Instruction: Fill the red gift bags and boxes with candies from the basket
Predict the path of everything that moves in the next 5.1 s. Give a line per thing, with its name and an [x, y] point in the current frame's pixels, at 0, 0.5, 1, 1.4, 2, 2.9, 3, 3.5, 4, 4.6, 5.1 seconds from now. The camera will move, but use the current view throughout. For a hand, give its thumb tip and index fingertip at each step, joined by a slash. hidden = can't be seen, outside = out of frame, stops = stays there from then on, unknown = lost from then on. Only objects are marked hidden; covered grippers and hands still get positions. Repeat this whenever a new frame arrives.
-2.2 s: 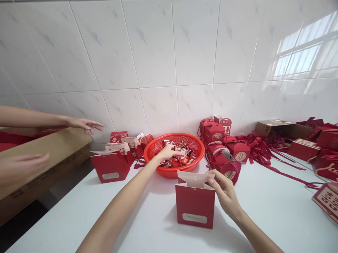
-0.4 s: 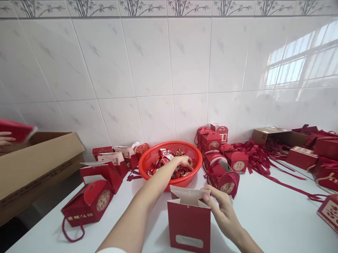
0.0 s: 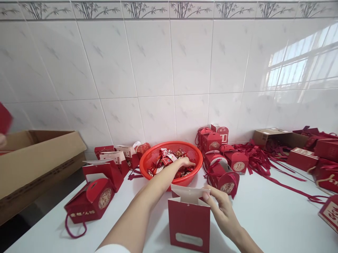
red gift bag with window: [189, 221] [188, 221] [194, 229] [185, 212] [183, 220] [182, 217] [182, 217] [182, 216] [186, 207] [188, 207] [276, 151]
handful of wrapped candies: hidden hidden [176, 148] [166, 154] [188, 180] hidden hidden hidden hidden hidden hidden
right hand: [203, 191]/[205, 206] [203, 191]/[206, 206] [203, 188]/[199, 195] [196, 177]/[188, 178] [189, 195]/[184, 181] [192, 185]/[188, 175] [193, 183]/[188, 174] [194, 182]/[190, 175] [197, 181]/[189, 176] [192, 183]/[191, 181] [312, 148]/[314, 149]

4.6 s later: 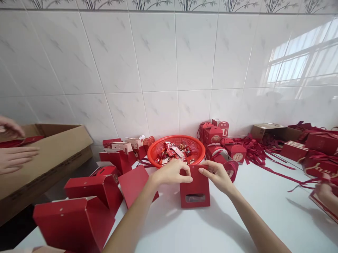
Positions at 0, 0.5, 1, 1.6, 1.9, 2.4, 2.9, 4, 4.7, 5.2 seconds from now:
red gift bag with window: [195, 188] [271, 140] [244, 164] [247, 163] stops
red gift bag with window: [135, 186] [135, 186] [135, 186] [141, 191] [157, 192] [162, 207] [182, 176] [191, 195] stops
left hand: [191, 180]/[190, 182] [183, 160]/[185, 160] [165, 164]/[164, 164] [141, 167]/[145, 166] [152, 175]/[154, 174] [160, 185]/[162, 182] [166, 175]/[156, 178] [180, 171]/[183, 165] [185, 168]/[188, 164] [186, 155]/[184, 139]
right hand: [198, 169]/[196, 168] [300, 136]/[302, 138] [251, 150]/[250, 152] [198, 175]/[191, 169] [179, 204]/[167, 191] [178, 209]/[171, 194] [205, 166]/[201, 173] [202, 168]/[209, 183] stops

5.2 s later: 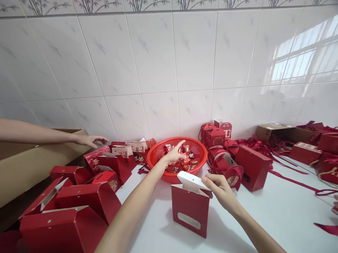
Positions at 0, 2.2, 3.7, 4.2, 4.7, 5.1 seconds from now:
left hand: [186, 159]/[185, 142] [170, 170]/[172, 162] [175, 161]/[172, 157] [174, 164]/[169, 159] [171, 168]/[166, 164] [168, 172]/[165, 168]

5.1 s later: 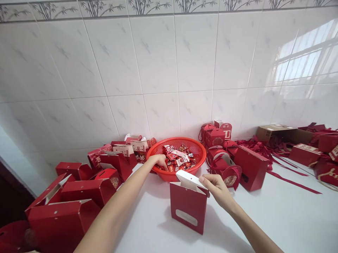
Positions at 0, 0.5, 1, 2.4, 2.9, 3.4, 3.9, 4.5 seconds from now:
red gift bag with window: [189, 204] [189, 204] [189, 204] [194, 196] [193, 197] [193, 197] [192, 194] [267, 149]
handful of wrapped candies: hidden hidden hidden [185, 162] [197, 168] [195, 174] hidden hidden
left hand: [168, 170]/[165, 167] [169, 162]/[166, 162] [176, 145]/[164, 147] [195, 167]/[199, 163] [207, 164]/[209, 168] [205, 164]/[209, 162] [190, 178]/[194, 160] [183, 163]/[186, 156]
right hand: [199, 177]/[208, 192] [199, 177]/[208, 191] [198, 177]/[208, 193] [207, 168]/[213, 182] [206, 168]/[213, 182] [206, 169]/[214, 182] [206, 170]/[209, 181] [304, 154]/[309, 166]

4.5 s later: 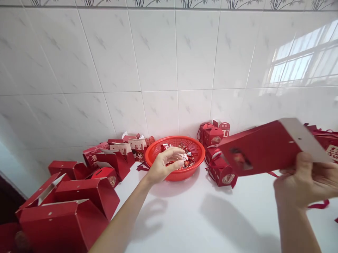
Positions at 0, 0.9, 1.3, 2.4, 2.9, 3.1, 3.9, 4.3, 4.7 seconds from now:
red gift bag with window: [267, 148] [251, 165] stops
red gift bag with window: [88, 193] [88, 193] [89, 200] [189, 212] [187, 193] [189, 195] [188, 194] stops
left hand: [184, 162]/[186, 154] [173, 153]/[176, 152] [105, 187]/[95, 184] [171, 180]/[174, 190] [174, 166]/[186, 176] [183, 169]/[190, 180] [168, 173]/[170, 172] [167, 173]/[170, 172] [177, 156]/[177, 160]
right hand: [301, 153]/[306, 164] [265, 153]/[266, 151] [257, 154]/[257, 153] [205, 171]/[199, 165] [205, 174]/[196, 170] [203, 173]/[198, 173] [202, 175]/[200, 179] stops

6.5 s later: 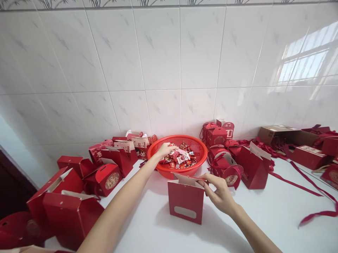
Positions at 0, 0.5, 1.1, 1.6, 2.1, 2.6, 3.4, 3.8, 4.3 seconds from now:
red gift bag with window: [186, 200] [186, 200] [185, 200] [186, 199] [191, 195] [195, 190] [196, 192] stops
handful of wrapped candies: hidden hidden hidden hidden [179, 149] [186, 150] [194, 166] [198, 167] hidden
left hand: [178, 148]/[172, 151] [168, 163]/[169, 161] [172, 159]/[169, 160] [170, 162]/[179, 158] [179, 149]/[180, 150] [180, 152]/[181, 153] [204, 153]/[208, 158] [209, 155]/[213, 156] [199, 162]/[211, 162]
right hand: [201, 180]/[198, 187] [201, 180]/[199, 187] [201, 180]/[199, 187] [201, 180]/[198, 186] [206, 173]/[202, 179] [209, 166]/[214, 180] [209, 166]/[216, 179] [209, 167]/[217, 179] [210, 166]/[214, 178]

